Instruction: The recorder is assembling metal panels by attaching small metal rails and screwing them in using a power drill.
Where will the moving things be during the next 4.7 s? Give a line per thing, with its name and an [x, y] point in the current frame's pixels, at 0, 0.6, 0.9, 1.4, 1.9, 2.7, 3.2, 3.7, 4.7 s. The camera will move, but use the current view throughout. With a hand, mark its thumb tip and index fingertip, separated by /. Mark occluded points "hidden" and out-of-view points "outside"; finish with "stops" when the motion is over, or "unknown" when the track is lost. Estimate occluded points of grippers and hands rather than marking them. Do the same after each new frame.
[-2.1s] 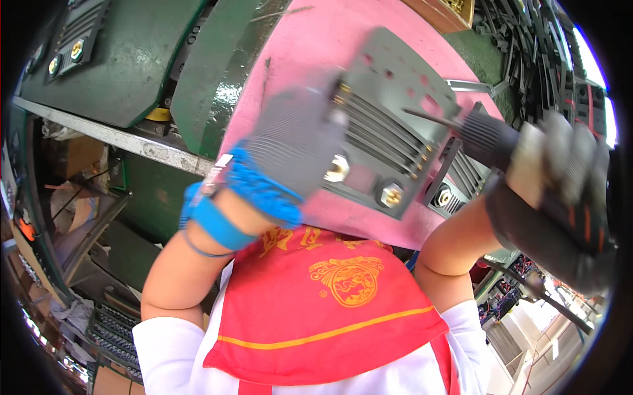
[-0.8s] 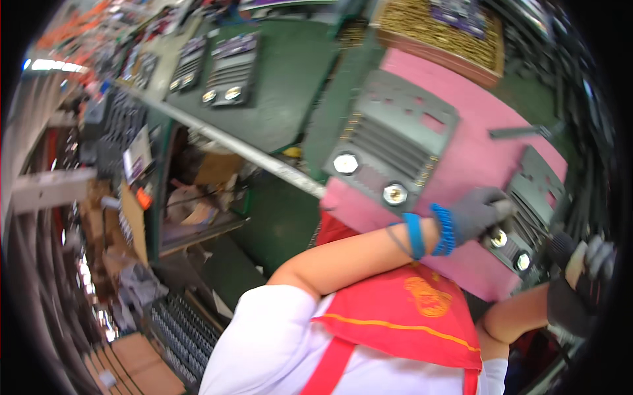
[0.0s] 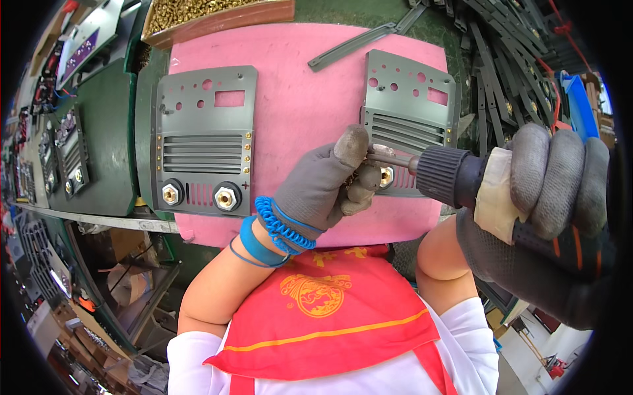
black and orange power drill: [509, 193] [500, 165] [473, 147] [423, 142] [429, 152] [466, 176] [466, 132] [440, 128] [461, 162]
gray vented metal panel: [408, 118] [404, 124] [405, 135] [401, 134] [390, 135] [397, 137] stops
small brass screw: hidden [387, 141] [376, 138] [360, 149] hidden hidden [362, 145] stops
small brass screw: hidden hidden hidden hidden hidden hidden [361, 129] [351, 137] hidden
left hand: [348, 119]/[383, 157] [368, 168]/[350, 126] [357, 169]/[352, 132] [358, 167]/[353, 142] [333, 148]/[346, 142] [342, 127]/[378, 150] [364, 163]/[355, 125] [363, 157]/[357, 129] [347, 124]/[375, 144]

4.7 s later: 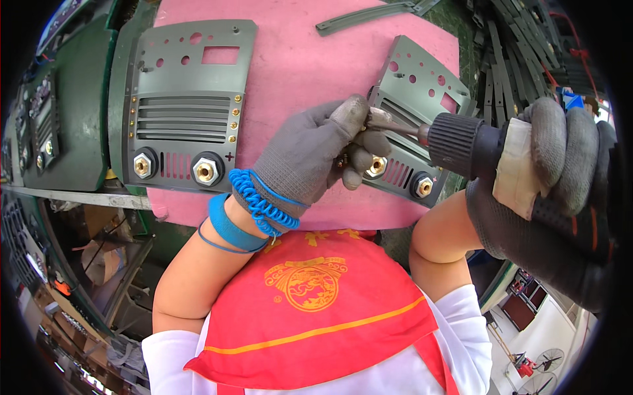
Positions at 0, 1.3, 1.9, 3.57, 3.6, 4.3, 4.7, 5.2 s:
black and orange power drill: [514, 163] [525, 170] [497, 112] [519, 146] [521, 147] [516, 151] [489, 89] [486, 89]
left hand: [360, 96]/[383, 122] [367, 86]/[398, 122] [366, 131]/[362, 95] [352, 84]/[370, 116] [350, 81]/[370, 114] [362, 87]/[379, 112] [369, 128]/[363, 92] [369, 127]/[366, 94]

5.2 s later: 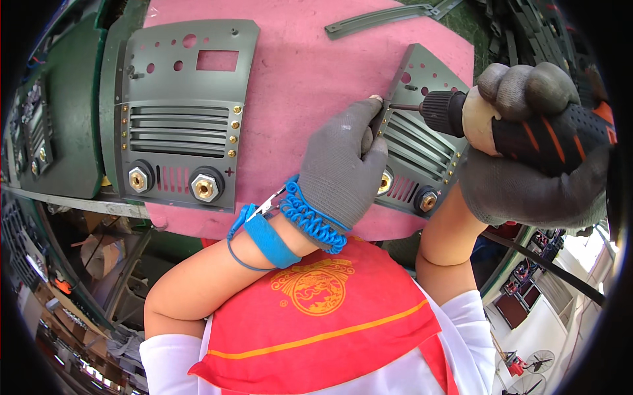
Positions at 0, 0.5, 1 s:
black and orange power drill: [509, 126] [491, 119] [558, 195]
left hand: [377, 139]/[374, 102] [378, 138]/[375, 94] [373, 128]/[368, 85]
right hand: [601, 181]/[531, 83] [597, 168]/[505, 74] unknown

